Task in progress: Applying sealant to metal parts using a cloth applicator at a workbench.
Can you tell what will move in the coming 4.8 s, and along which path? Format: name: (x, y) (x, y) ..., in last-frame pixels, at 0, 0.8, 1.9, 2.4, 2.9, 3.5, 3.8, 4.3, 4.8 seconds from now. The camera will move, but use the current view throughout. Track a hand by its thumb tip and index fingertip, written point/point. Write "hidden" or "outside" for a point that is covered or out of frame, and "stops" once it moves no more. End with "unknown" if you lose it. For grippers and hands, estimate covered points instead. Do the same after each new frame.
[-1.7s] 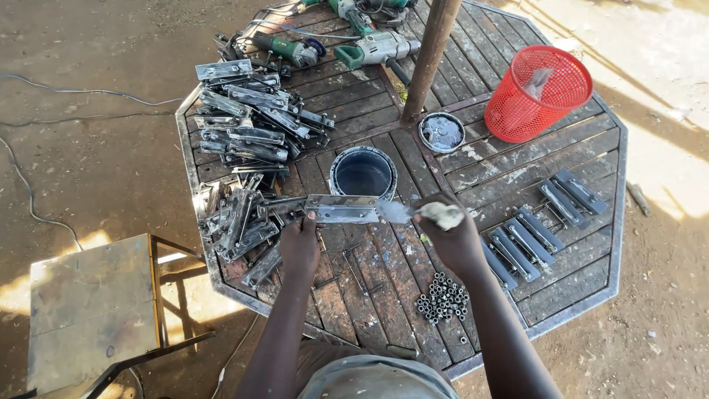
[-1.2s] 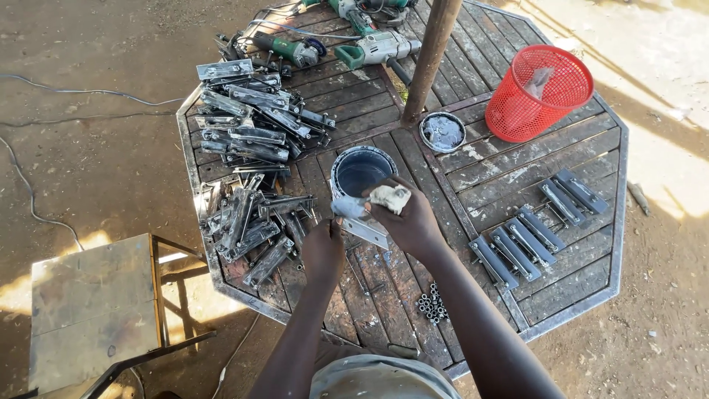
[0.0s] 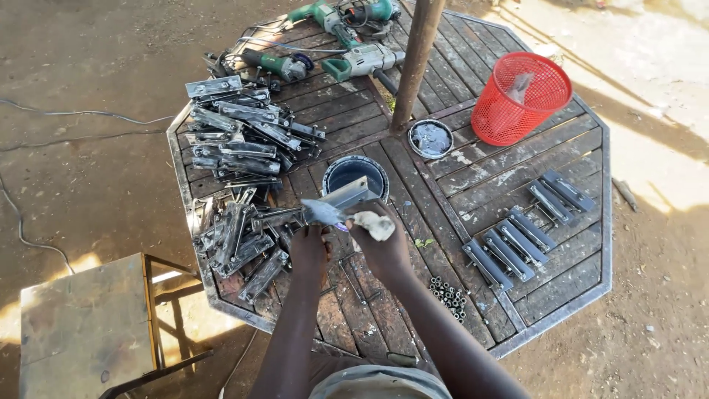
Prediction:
flat grey metal plate with two holes: (346, 197) (340, 202) (345, 207) (354, 208) (362, 220) (348, 204) (338, 201) (341, 201) (346, 204)
grey-coated flat brush: (329, 215) (401, 172) (386, 198) (390, 213) (349, 186) (356, 198) (410, 183) (425, 190) (375, 197)
crumpled off-white cloth: (374, 225) (443, 190) (431, 187) (418, 210) (408, 189) (407, 198) (451, 184) (462, 187) (433, 198)
left hand: (314, 225)/(331, 231) (315, 226)/(327, 234) (314, 217)/(317, 212) (322, 211)/(334, 225) (328, 222)/(345, 236) (323, 211)/(341, 221) (305, 216)/(322, 222) (304, 212)/(321, 221) (318, 215)/(335, 224)
right hand: (347, 223)/(347, 213) (421, 179)/(422, 170) (404, 189)/(405, 186) (403, 218)/(397, 207) (377, 184)/(372, 175) (387, 195)/(385, 190) (432, 181)/(436, 181) (440, 184)/(447, 184) (403, 195)/(404, 187)

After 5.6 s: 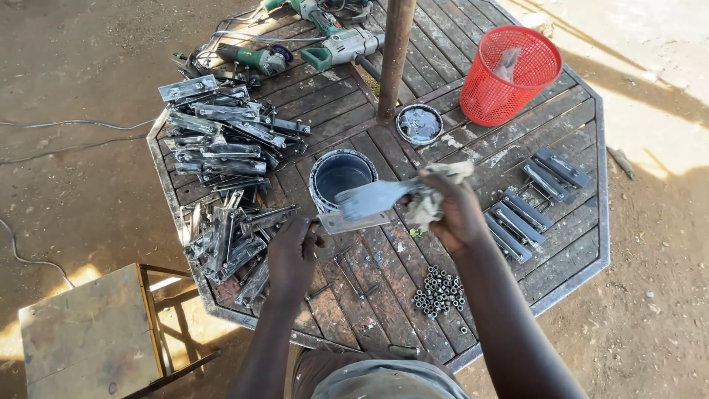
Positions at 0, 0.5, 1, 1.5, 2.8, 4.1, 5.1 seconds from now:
flat grey metal plate with two holes: (353, 219) (309, 234) (310, 262) (335, 266) (254, 263) (333, 220) (298, 262)
grey-coated flat brush: (383, 196) (414, 221) (395, 255) stops
crumpled off-white cloth: (438, 188) (443, 224) (415, 268) stops
narrow metal clamp bar: hidden hidden hidden hidden (315, 275) (339, 219) (288, 262)
left hand: (311, 226)/(319, 227) (271, 243)/(286, 244) (292, 292)/(302, 296) (327, 284)/(335, 290) (260, 299)/(261, 298) (320, 257)/(323, 258) (300, 300)/(296, 306)
right hand: (420, 178)/(422, 173) (442, 216)/(449, 215) (408, 259)/(425, 242) (332, 282)/(336, 279) (317, 274)/(313, 278) (349, 218)/(343, 220) (358, 281)/(355, 281)

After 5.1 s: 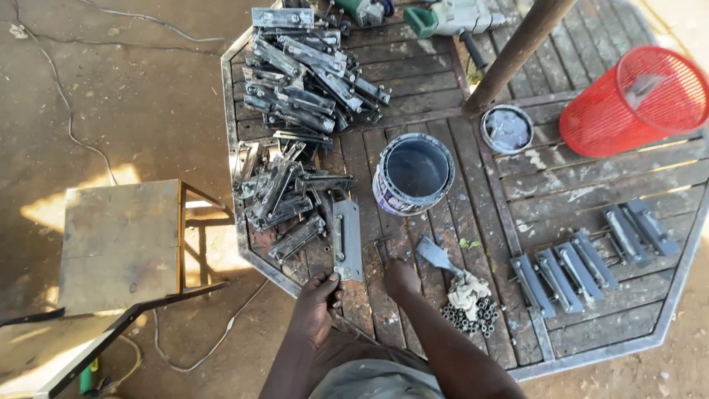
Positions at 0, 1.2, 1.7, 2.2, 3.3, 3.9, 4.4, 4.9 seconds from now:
flat grey metal plate with two holes: (347, 239) (378, 227) (387, 225) (392, 235) (399, 239) (407, 235) (412, 234) (410, 273)
narrow metal clamp bar: (338, 236) (372, 224) (382, 222) (387, 232) (394, 235) (403, 233) (412, 233) (409, 275)
thin metal bar with two bolts: (383, 254) (415, 235) (411, 229) (418, 244) (427, 250) (425, 244) (422, 244) hidden
left hand: (339, 277)/(334, 283) (359, 263)/(362, 262) (370, 259)/(372, 259) (369, 269)/(374, 272) (374, 272)/(380, 274) (381, 266)/(388, 269) (388, 264)/(393, 264) (374, 271)/(377, 271)
right hand: (394, 272)/(390, 271) (419, 245)/(411, 242) (411, 243)/(413, 238) (424, 236)/(415, 235) (431, 235)/(423, 219) (432, 230)/(428, 230) (429, 233)/(427, 236) (434, 229)/(416, 217)

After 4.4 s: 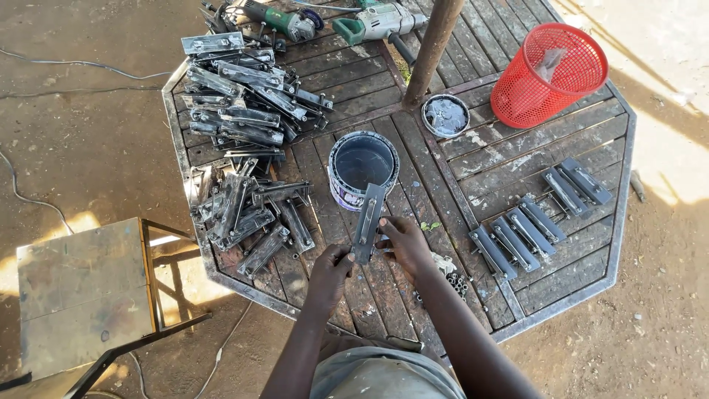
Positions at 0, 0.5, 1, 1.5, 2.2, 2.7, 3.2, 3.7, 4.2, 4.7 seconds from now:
flat grey metal plate with two holes: (368, 223) (372, 259) (353, 286) (353, 284) (344, 262) (336, 255) (350, 214) (352, 209) (358, 214) (336, 209)
crumpled off-white cloth: (443, 265) (443, 265) (443, 265) (443, 265) (443, 265) (443, 265) (443, 265) (443, 265) (443, 265) (446, 243)
narrow metal clamp bar: (368, 222) (372, 262) (351, 289) (351, 287) (342, 264) (334, 255) (346, 214) (351, 208) (359, 211) (339, 205)
thin metal bar with two bolts: (379, 231) hidden hidden hidden hidden hidden (357, 228) (356, 224) (361, 228) (343, 224)
left hand: (349, 255)/(355, 254) (338, 264)/(341, 264) (327, 262)/(335, 264) (327, 260)/(335, 261) (324, 235)/(335, 236) (337, 229)/(344, 232) (343, 186)/(344, 165) (328, 232)/(349, 226) (334, 217)/(354, 224) (319, 211)/(335, 216)
right hand: (382, 219)/(384, 223) (382, 213)/(365, 204) (342, 255)/(323, 237) (342, 247)/(338, 243) (344, 226)/(337, 225) (354, 233)/(349, 216) (374, 198)/(377, 203) (387, 208)/(394, 214) (378, 222)/(385, 226) (412, 255)/(421, 245)

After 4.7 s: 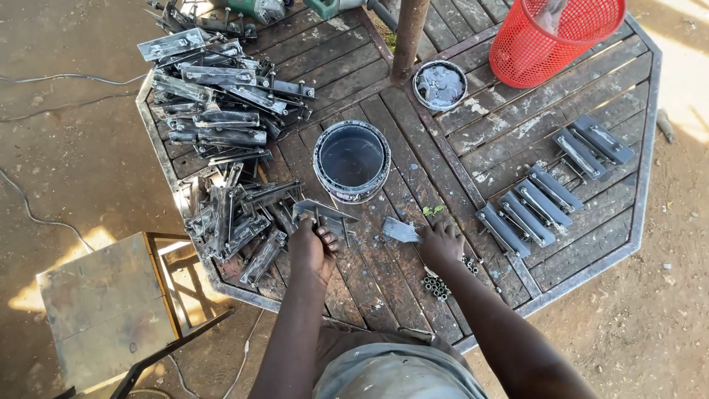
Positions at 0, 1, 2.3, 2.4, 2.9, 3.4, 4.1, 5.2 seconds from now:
flat grey metal plate with two holes: (325, 213) (305, 209) (267, 243) (262, 243) (265, 228) (281, 209) (295, 203) (330, 209)
grey-coated flat brush: (404, 232) (380, 212) (340, 152) (340, 159) (339, 154) (357, 179) (383, 191) (399, 220)
crumpled off-white cloth: (434, 257) (434, 236) (339, 140) (331, 147) (330, 139) (391, 178) (428, 211) (438, 244)
narrow metal clamp bar: (327, 208) (312, 208) (268, 242) (263, 243) (267, 227) (284, 210) (298, 202) (331, 204)
left hand: (308, 217)/(324, 221) (278, 223)/(279, 236) (221, 252)/(236, 261) (215, 254)/(232, 263) (226, 238)/(238, 247) (243, 221)/(251, 229) (262, 215)/(271, 205) (304, 217)/(317, 214)
right hand: (415, 244)/(424, 232) (410, 219)/(409, 207) (355, 152)/(352, 142) (349, 159)/(347, 149) (348, 156)/(347, 144) (399, 170)/(395, 158) (421, 192)/(422, 180) (431, 239)/(420, 227)

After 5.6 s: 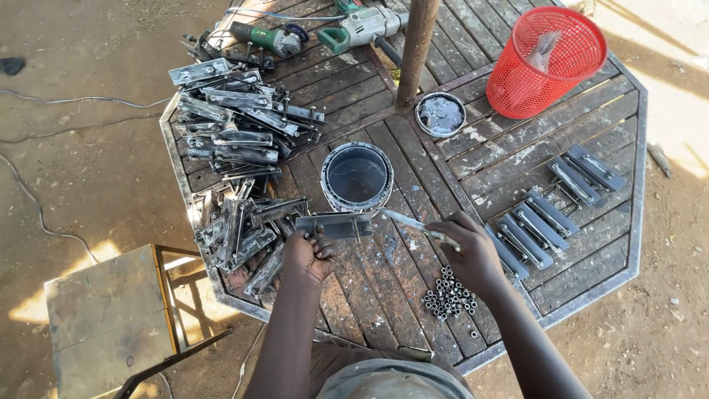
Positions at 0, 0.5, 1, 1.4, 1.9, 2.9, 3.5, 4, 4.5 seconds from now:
flat grey metal plate with two holes: (333, 225) (330, 220) (333, 216) (333, 216) (334, 216) (330, 211) (333, 222) (311, 228) (330, 239)
grey-coated flat brush: (412, 223) (408, 218) (399, 219) (397, 220) (397, 218) (429, 200) (407, 219) (396, 157) (378, 155)
crumpled off-white cloth: (444, 238) (441, 235) (431, 232) (429, 232) (428, 229) (458, 240) (450, 249) (406, 205) (389, 198)
narrow metal clamp bar: (335, 218) (331, 214) (334, 209) (334, 209) (335, 209) (331, 204) (334, 220) (313, 226) (332, 238)
left hand: (309, 233)/(322, 228) (305, 230)/(318, 225) (307, 227)/(321, 221) (306, 228)/(320, 222) (308, 227)/(322, 220) (303, 221)/(318, 225) (303, 231)/(308, 239) (282, 239)/(291, 248) (301, 235)/(301, 246)
right hand: (434, 241)/(425, 229) (430, 237)/(422, 223) (430, 239)/(416, 224) (427, 240)/(412, 225) (427, 238)/(411, 224) (465, 216)/(461, 207) (446, 226)/(442, 218) (412, 189)/(416, 174) (364, 207)/(370, 186)

